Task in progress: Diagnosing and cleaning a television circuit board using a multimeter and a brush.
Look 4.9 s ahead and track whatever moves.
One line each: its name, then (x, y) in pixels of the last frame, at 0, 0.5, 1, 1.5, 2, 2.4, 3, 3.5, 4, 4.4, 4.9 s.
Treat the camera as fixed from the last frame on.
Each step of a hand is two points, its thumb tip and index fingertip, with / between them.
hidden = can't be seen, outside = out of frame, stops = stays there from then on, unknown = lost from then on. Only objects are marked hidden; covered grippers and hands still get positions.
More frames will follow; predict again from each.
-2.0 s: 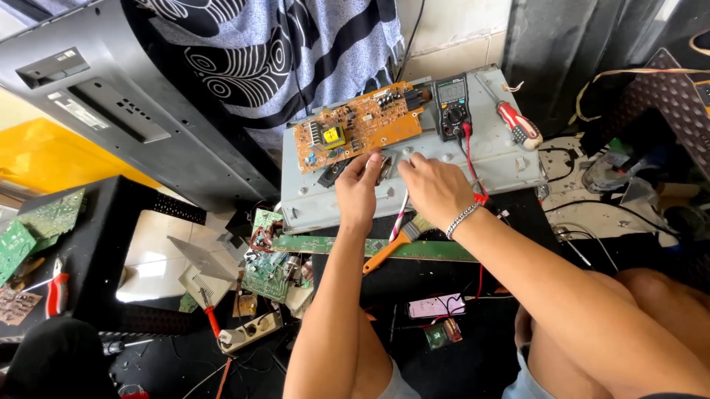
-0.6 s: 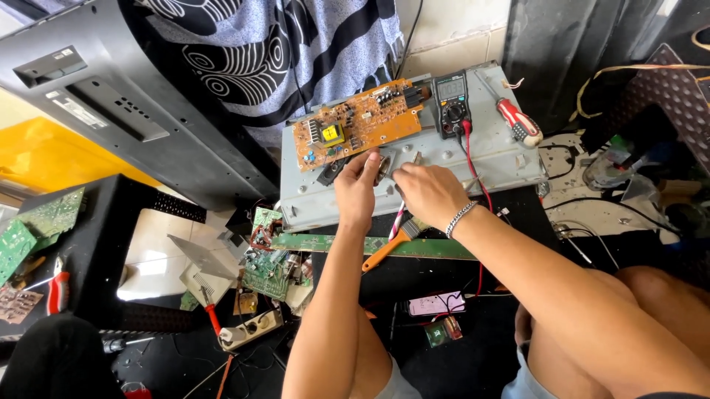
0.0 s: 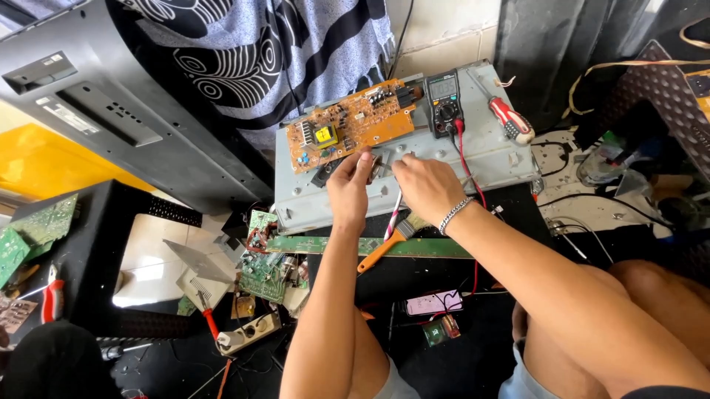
small round metal tin: (374, 167) (366, 164) (365, 163) (357, 170) (351, 172) (354, 159) (353, 160) (355, 154) (358, 167) (377, 172) (382, 173)
red utility knife: hidden (412, 173) (409, 169) (407, 169) (406, 167) (434, 135) (434, 152) (434, 147) (401, 168) (438, 176) (437, 184)
left hand: (369, 155)/(368, 152) (355, 156)/(359, 144) (345, 160)/(357, 141) (341, 160)/(357, 142) (331, 161)/(354, 146) (350, 166)/(349, 151) (330, 157)/(352, 141) (332, 153)/(359, 145) (325, 147)/(364, 173) (370, 150)/(375, 179) (379, 153)/(378, 177)
right hand: (410, 175)/(403, 175) (410, 170)/(414, 178) (410, 168)/(419, 177) (405, 169)/(413, 175) (405, 168)/(406, 166) (424, 128)/(426, 128) (430, 130)/(431, 135) (427, 131)/(428, 129) (396, 164)/(394, 157) (405, 166)/(398, 163) (400, 175)/(399, 177)

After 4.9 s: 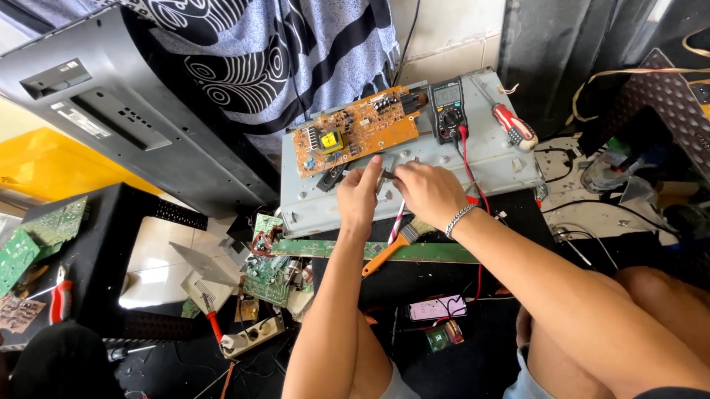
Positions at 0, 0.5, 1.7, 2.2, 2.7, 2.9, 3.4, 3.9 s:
small round metal tin: (383, 177) (354, 169) (362, 167) (379, 167) (377, 168) (374, 168) (368, 171) (373, 164)
red utility knife: (437, 188) (455, 193) (462, 230) stops
pink and white toothbrush: (401, 209) (401, 209) (408, 145) (415, 162) (415, 161) (417, 160) (407, 167) (391, 174)
left hand: (380, 158)/(379, 181) (343, 152)/(355, 172) (358, 156)/(345, 162) (383, 165)/(352, 156) (383, 168)/(353, 157) (380, 167)/(351, 159) (364, 161)/(362, 167) (365, 154)/(361, 154)
right hand: (400, 180)/(399, 181) (437, 156)/(442, 146) (419, 167)/(413, 160) (433, 169)/(420, 164) (430, 165)/(421, 165) (431, 166)/(424, 164) (415, 176)/(407, 168) (409, 187)/(401, 186)

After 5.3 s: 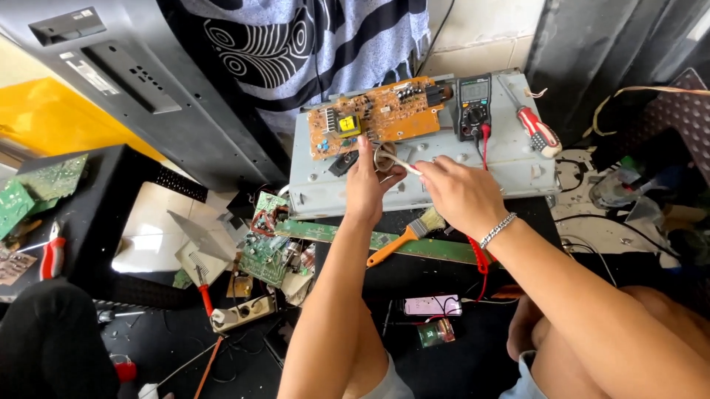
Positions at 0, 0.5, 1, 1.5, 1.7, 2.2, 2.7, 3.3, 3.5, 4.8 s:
small round metal tin: (384, 158) (378, 152) (379, 163) (377, 164) (378, 165) (395, 163) (401, 163) (400, 150) (394, 145) (377, 149)
pink and white toothbrush: (415, 170) (402, 183) (408, 186) (415, 185) (406, 192) (424, 191) (417, 183) (409, 184) (406, 174) (396, 177)
left hand: (361, 138)/(390, 152) (356, 133)/(390, 153) (356, 141)/(388, 160) (355, 146)/(379, 145) (355, 145)/(384, 154) (377, 140)/(397, 150) (388, 150)/(408, 156) (377, 135)/(407, 143) (367, 133)/(404, 138) (355, 136)/(389, 144)
right hand: (430, 173)/(417, 164) (416, 191)/(404, 185) (425, 198)/(414, 187) (419, 192)/(413, 201) (414, 210)/(411, 204) (431, 206)/(421, 187) (421, 200)/(416, 178) (413, 195)/(403, 174) (411, 187)/(402, 162) (400, 186)/(391, 163)

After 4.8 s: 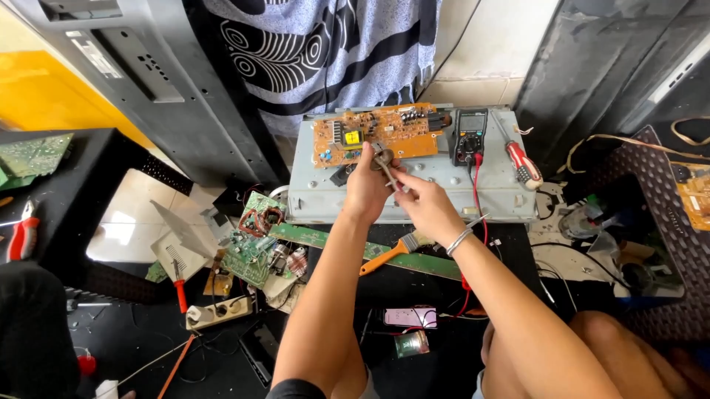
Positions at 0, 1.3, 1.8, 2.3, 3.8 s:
small round metal tin: (380, 156) (377, 161) hidden hidden (361, 157)
pink and white toothbrush: (396, 184) (389, 179) (397, 191) (384, 196) (463, 210)
left hand: (362, 141)/(391, 153) (369, 156)/(385, 157) (373, 167)/(388, 166) unknown
right hand: (398, 193)/(393, 171) (402, 200)/(390, 172) (402, 203)/(387, 178) (392, 204)/(378, 183) (402, 226)/(402, 221)

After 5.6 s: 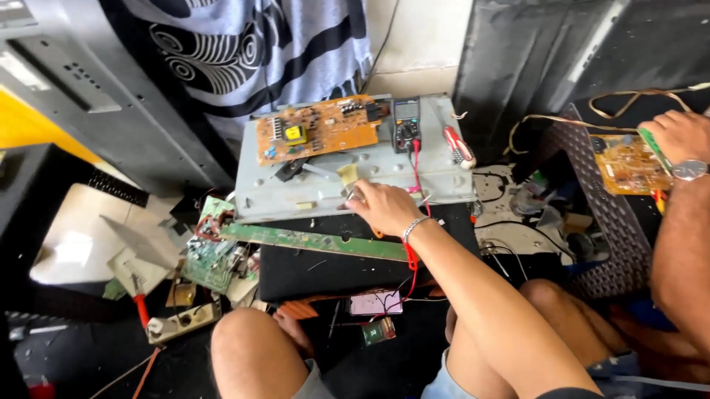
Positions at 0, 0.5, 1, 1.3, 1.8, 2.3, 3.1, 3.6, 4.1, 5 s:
small round metal tin: (355, 194) (362, 191) (363, 189) (377, 159) (421, 142) (417, 139) (414, 129) (405, 130) (390, 135) (368, 160)
right hand: (350, 200)/(360, 192) (356, 192)/(370, 186) (357, 193)/(368, 188) (384, 146)/(374, 150) (440, 134)/(415, 135) (437, 126)/(412, 131) (426, 120)/(408, 126) (413, 122)/(399, 126) (399, 125)/(384, 127) (377, 143)/(368, 153)

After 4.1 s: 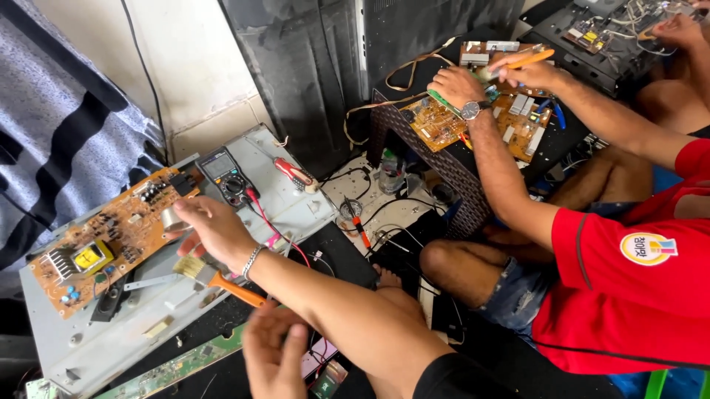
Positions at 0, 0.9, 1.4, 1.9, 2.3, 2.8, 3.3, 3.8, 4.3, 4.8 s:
small round metal tin: (175, 217) (162, 260) (141, 281) (138, 279) (140, 276) (143, 290) (145, 270) (146, 253) (136, 256) (129, 258)
orange-handled paintbrush: (220, 283) (220, 283) (220, 283) (220, 283) (207, 270) (180, 280) (173, 260) (173, 271) (168, 269) (161, 260)
left hand: (302, 335)/(279, 316) (148, 282)/(118, 260) (127, 279)/(135, 265) (111, 288)/(127, 277) (109, 280)/(133, 272) (125, 274)/(140, 273) (115, 264)/(132, 260) (117, 257)/(133, 241) (110, 259)/(127, 246) (101, 267)/(119, 259)
right hand: (174, 205)/(166, 211) (150, 244)/(164, 248) (155, 263)/(171, 248) (228, 277)/(226, 280) (224, 298)/(224, 290) (212, 274)/(193, 268) (199, 257)/(180, 257) (176, 267)/(183, 269) (180, 267)/(174, 266) (186, 272)/(166, 259)

